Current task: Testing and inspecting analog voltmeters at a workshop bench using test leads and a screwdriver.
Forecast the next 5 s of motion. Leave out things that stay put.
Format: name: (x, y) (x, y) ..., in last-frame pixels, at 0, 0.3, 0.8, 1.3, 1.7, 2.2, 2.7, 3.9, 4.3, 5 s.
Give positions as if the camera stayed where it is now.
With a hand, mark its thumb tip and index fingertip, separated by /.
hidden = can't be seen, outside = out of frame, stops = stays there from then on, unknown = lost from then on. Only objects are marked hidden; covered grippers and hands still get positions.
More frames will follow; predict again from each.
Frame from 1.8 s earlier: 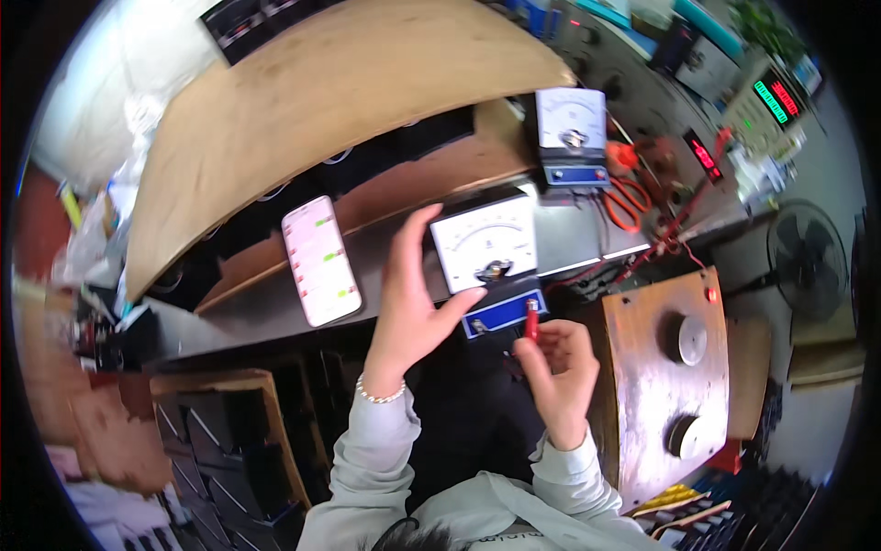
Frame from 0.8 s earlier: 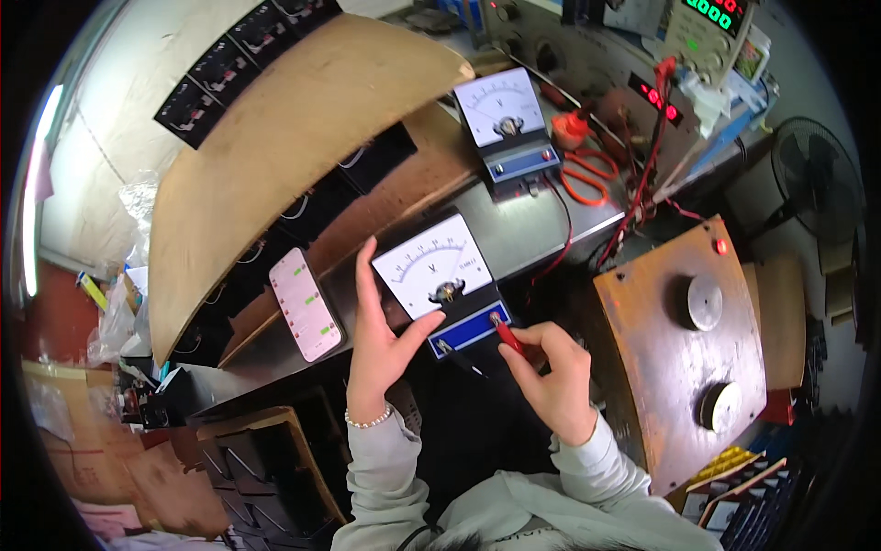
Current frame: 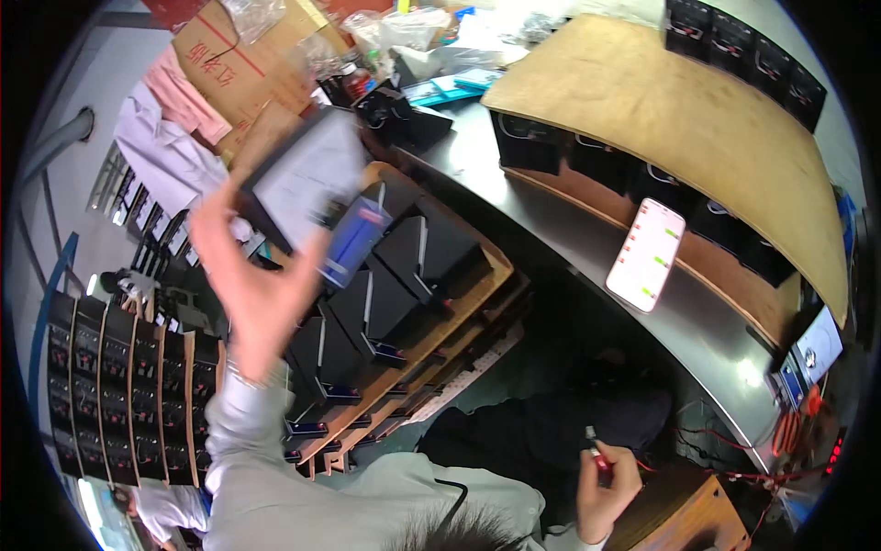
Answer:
black analog voltmeter with white dial: (317, 196) (241, 219) (303, 239) hidden hidden hidden hidden hidden hidden hidden
black analog voltmeter with white dial: (687, 28) (687, 28) (687, 28) (687, 28) (687, 28) (660, 15) (642, 55) (724, 365) stops
black analog voltmeter with white dial: (730, 47) (730, 47) (730, 47) (730, 47) (716, 24) (723, 44) (728, 88) stops
black analog voltmeter with white dial: (769, 70) (769, 70) (769, 70) (769, 70) (769, 70) (779, 94) (798, 148) stops
red alligator clip test lead: (599, 456) (637, 456) (649, 486) (672, 537) (667, 536) (661, 538) (675, 528) (683, 451) (684, 444) (717, 444)
left hand: (307, 234)/(244, 178) (236, 229)/(214, 194) (300, 260)/(294, 227) (501, 26)/outside (700, 46)/(740, 74) (714, 81)/(753, 113) (633, 17)/(666, 1) (618, 301)/(621, 268) (685, 361)/(705, 275) (695, 382)/(735, 292)
right hand: (589, 455)/(598, 449) (634, 445)/(642, 441) (643, 479)/(651, 477) (666, 529)/(660, 530) (656, 530)/(658, 531) (648, 532)/(654, 532) (668, 520)/(666, 523) (661, 434)/(671, 442) (656, 428)/(679, 434) (692, 438)/(703, 442)

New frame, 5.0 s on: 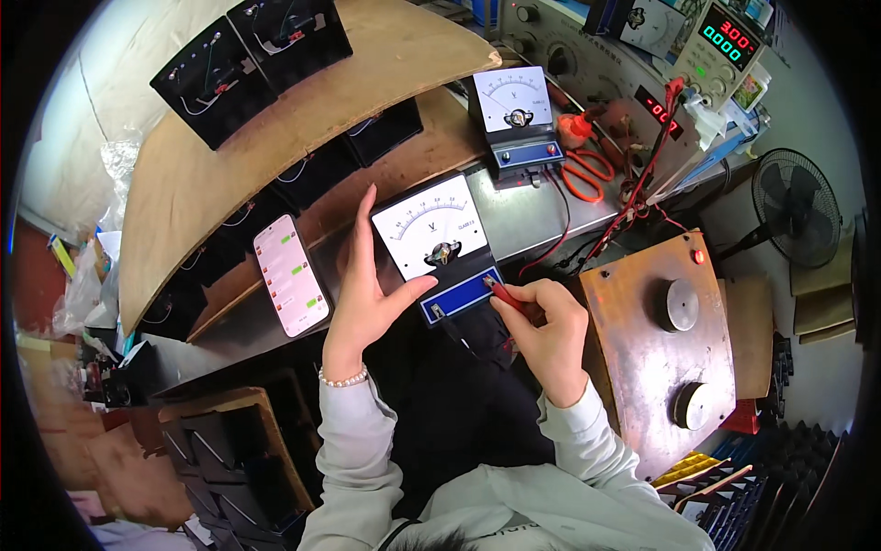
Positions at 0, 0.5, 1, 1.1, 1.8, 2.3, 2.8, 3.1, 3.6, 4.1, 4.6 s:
black analog voltmeter with white dial: (438, 248) (443, 253) (710, 394) (712, 396) (709, 394) (710, 392) (711, 377) (499, 284) (446, 257) (450, 258) (452, 313)
red alligator clip test lead: (505, 296) hidden hidden hidden hidden hidden hidden hidden (505, 314) (509, 320) (518, 382)
black alligator clip test lead: (450, 328) (450, 328) (450, 328) (450, 328) (450, 328) (450, 328) (450, 328) (450, 328) (450, 328) (450, 328) (490, 380)
left hand: (436, 280)/(373, 191) (443, 291)/(381, 202) (538, 479)/(567, 416) (538, 487)/(575, 433) (491, 534)/(523, 536) (457, 540)/outside (467, 398)/(473, 367) (488, 320)/(433, 244) (439, 284)/(387, 202) (445, 293)/(387, 198) (449, 340)/(382, 293)
right hand: (500, 303)/(513, 293) (445, 329)/(507, 242) (672, 395)/(721, 408) (683, 397)/(725, 417) (681, 393)/(720, 417) (682, 392)/(721, 416) (675, 377)/(722, 395) (493, 332)/(574, 269) (494, 331)/(522, 302) (497, 325)/(514, 316) (494, 389)/(504, 372)

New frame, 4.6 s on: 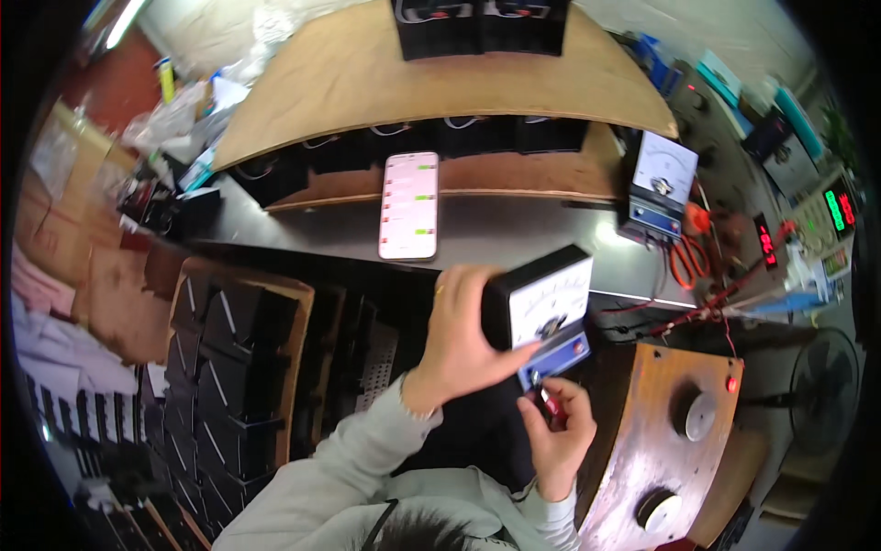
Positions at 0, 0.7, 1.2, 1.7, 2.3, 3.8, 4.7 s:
black analog voltmeter with white dial: (542, 314) (110, 320) (164, 372) hidden hidden hidden hidden
black analog voltmeter with white dial: (438, 25) (438, 25) (438, 25) (438, 25) (454, 54) (553, 269) (548, 265)
red alligator clip test lead: (551, 405) (542, 379) (540, 395) (508, 401) (564, 409) (583, 356) (580, 348)
black alligator clip test lead: (535, 390) hidden hidden hidden hidden (408, 418) (408, 418)
left hand: (521, 337)/(493, 266) (91, 343)/(82, 313) (157, 359)/(164, 350) (365, 25)/outside (442, 73)/(402, 4) (529, 290)/(524, 191) (522, 282)/(522, 184)
right hand: (527, 401)/(544, 390) (525, 373)/(530, 370) (516, 388)/(521, 384) (495, 403)/(508, 394) (551, 411)/(566, 406) (574, 355)/(591, 358) (574, 322)/(604, 310)

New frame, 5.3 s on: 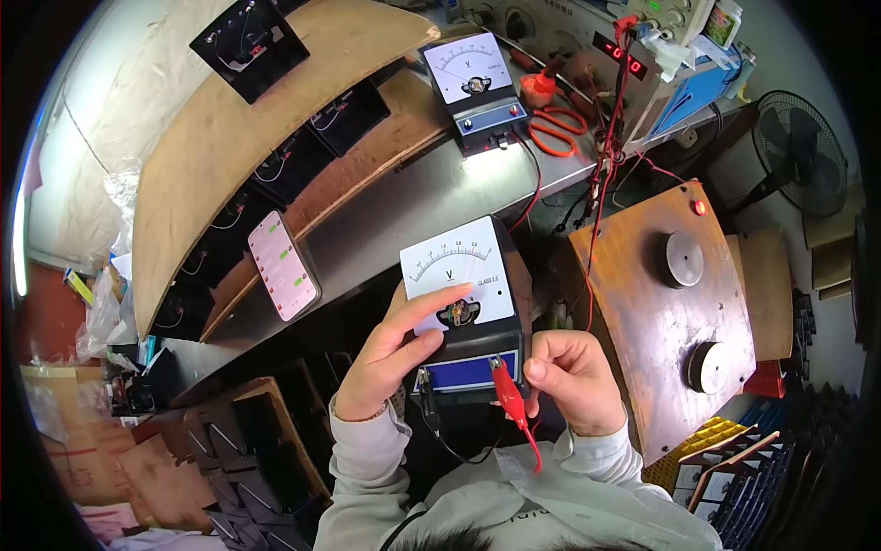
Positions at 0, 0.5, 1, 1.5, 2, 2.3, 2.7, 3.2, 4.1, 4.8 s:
black analog voltmeter with white dial: (463, 306) (466, 314) (461, 315) (414, 360) (389, 362) (390, 364) (434, 372) (442, 375) stops
dark metal tweezers: hidden hidden hidden (425, 153) (427, 182) (469, 252) (501, 308) (495, 325) (479, 330) (483, 331)
left hand: (445, 344)/(459, 282) (446, 338)/(439, 283) (438, 340)/(438, 296) (394, 389)/(386, 347) (378, 391)/(372, 353) (385, 387)/(376, 351) (418, 389)/(415, 348) (424, 389)/(423, 350) (424, 389)/(423, 350) (429, 388)/(431, 348)
right hand: (524, 360)/(532, 386) (522, 369)/(527, 396) (515, 371)/(517, 397) (457, 133)/(508, 51) (433, 185)/(450, 154) (487, 242)/(466, 216) (497, 307)/(488, 322) (475, 338)/(482, 360) (467, 346)/(471, 365) (477, 342)/(481, 363)

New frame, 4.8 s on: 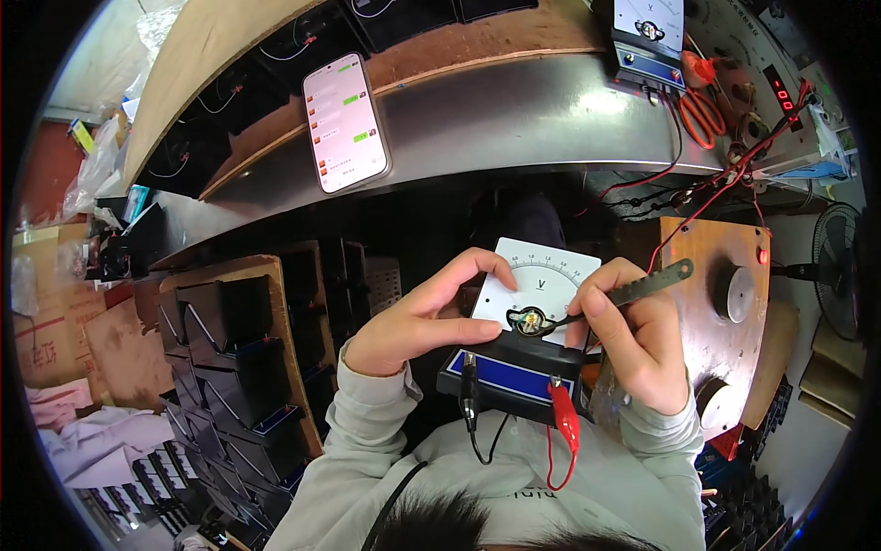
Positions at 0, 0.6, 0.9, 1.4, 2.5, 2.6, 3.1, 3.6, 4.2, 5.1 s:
black analog voltmeter with white dial: (530, 324) (529, 324) (529, 325) (521, 329) (506, 109) (496, 109) (648, 227) (734, 414) (728, 283) (523, 120)
dark metal tweezers: (622, 295) (622, 294) (625, 296) (629, 298) (569, 61) stops
right hand: (585, 297)/(574, 322) (585, 298)/(572, 320) (587, 301)/(576, 322) (589, 302)/(581, 321) (579, 129)/(610, 86) (514, 172)/(592, 98) (592, 286)/(702, 248) (716, 408)/(729, 427) (683, 308)/(750, 306) (492, 185)/(607, 123)

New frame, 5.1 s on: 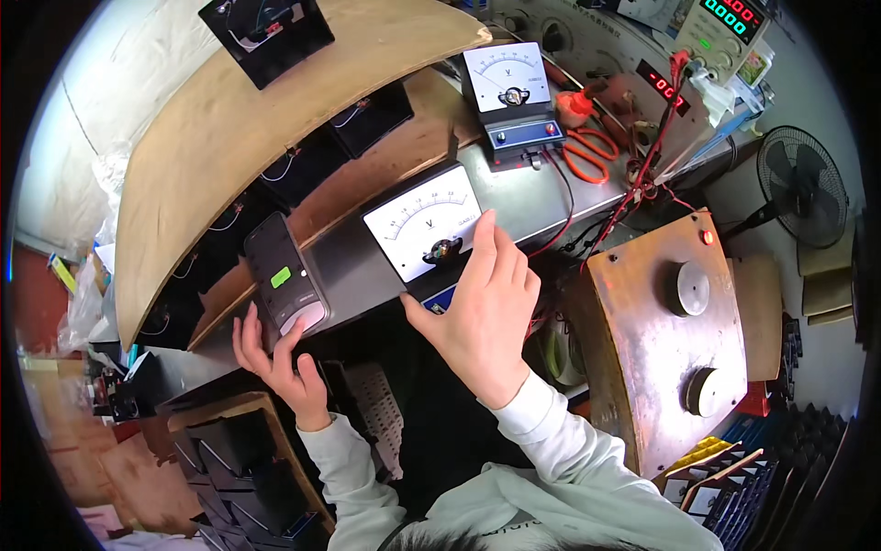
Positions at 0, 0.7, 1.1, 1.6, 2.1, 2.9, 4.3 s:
black analog voltmeter with white dial: (428, 237) (730, 366) (744, 383) (733, 385) (742, 382) (453, 250) (451, 244)
left hand: (306, 349)/(298, 320) (291, 348)/(282, 312) (327, 341)/(317, 317) (290, 328)/(286, 301) (306, 341)/(297, 309) (401, 341)/(316, 298) (447, 272)/(390, 196)
right hand: (422, 297)/(497, 213) (696, 377)/(738, 380) (721, 388)/(741, 394) (709, 388)/(740, 405) (712, 382)/(742, 395) (454, 313)/(515, 213) (539, 282)/(539, 273)

